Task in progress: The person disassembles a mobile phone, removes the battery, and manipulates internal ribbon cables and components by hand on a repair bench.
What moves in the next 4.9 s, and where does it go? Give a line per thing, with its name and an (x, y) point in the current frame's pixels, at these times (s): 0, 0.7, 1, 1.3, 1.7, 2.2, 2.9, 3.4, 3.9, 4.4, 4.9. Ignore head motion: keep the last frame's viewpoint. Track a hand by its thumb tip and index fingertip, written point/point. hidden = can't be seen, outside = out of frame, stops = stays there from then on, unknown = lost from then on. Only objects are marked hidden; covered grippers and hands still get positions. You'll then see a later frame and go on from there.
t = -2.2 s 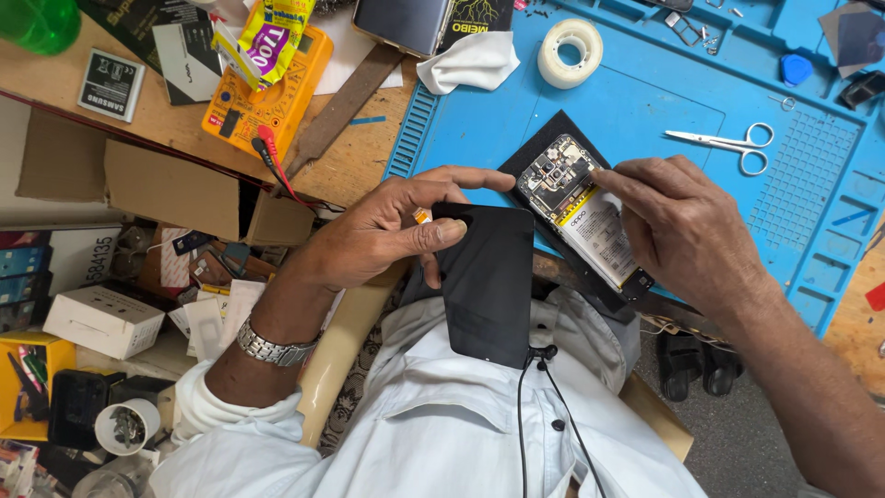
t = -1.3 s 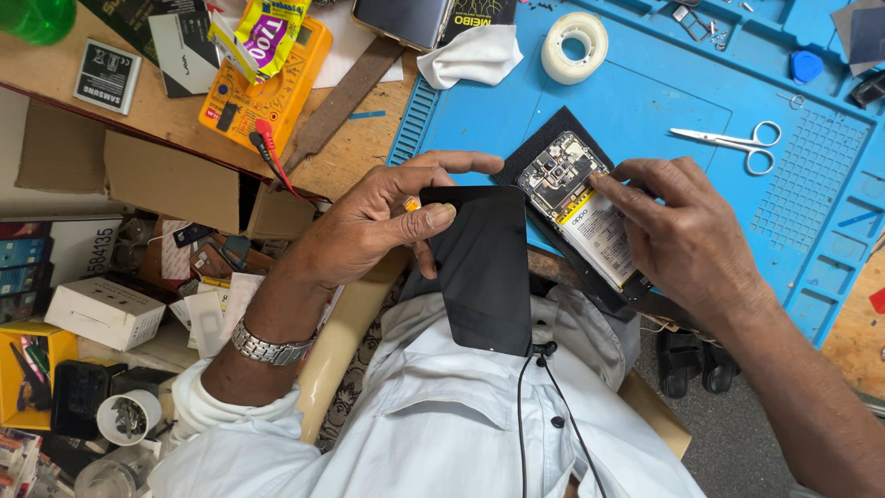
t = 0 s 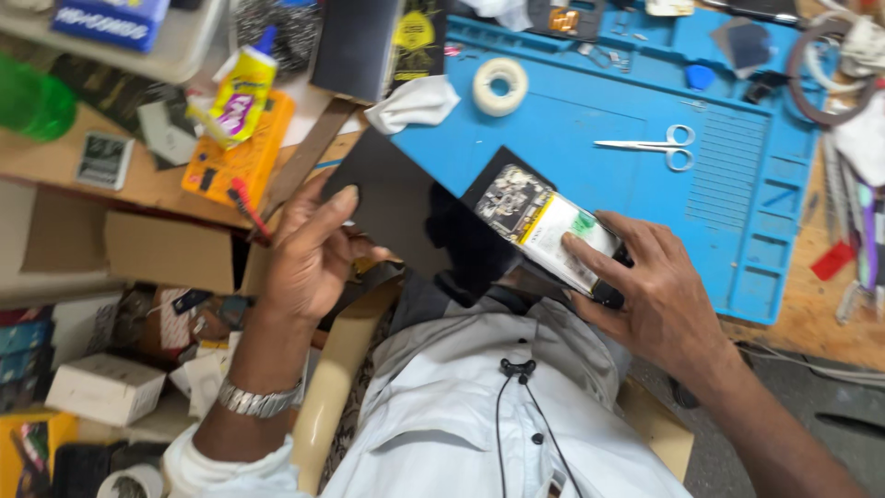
black phone display panel: (419, 217) (580, 168) (621, 206) (621, 231) (641, 241) (643, 254) (634, 246) (640, 246) (637, 245) stops
opened phone with exposed battery: (550, 232) (545, 224) (545, 224) (545, 224) (545, 224) (532, 209) (519, 197) (521, 193) (513, 193) stops
left hand: (348, 196)/(364, 172) (517, 155)/(525, 133) (527, 182)/(547, 171) (522, 192)/(532, 191) (522, 195)/(541, 195) (514, 196)/(518, 170) (489, 212)/(508, 191) (486, 210)/(514, 185) (480, 225)/(500, 188) stops
right hand: (574, 299)/(566, 241) (585, 277)/(625, 169) (626, 263)/(649, 186) (629, 289)/(654, 215) (637, 301)/(660, 222) (553, 213)/(547, 195) (550, 219)/(534, 204) (549, 217)/(533, 199) (543, 215)/(527, 196) (550, 218)/(523, 197) (542, 225)/(527, 206)

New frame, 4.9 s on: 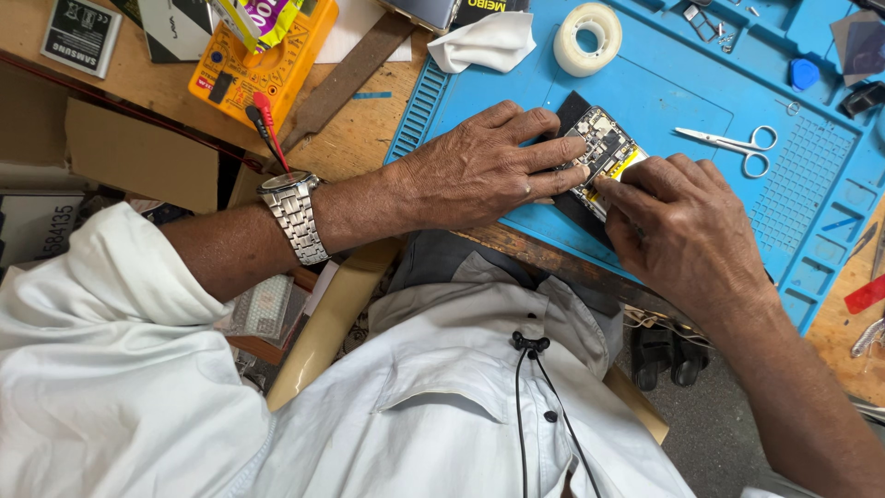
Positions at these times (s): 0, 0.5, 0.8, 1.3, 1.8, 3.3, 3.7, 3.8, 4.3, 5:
opened phone with exposed battery: (628, 176) (627, 175) (623, 176) (622, 173) (619, 172) (611, 173) stops

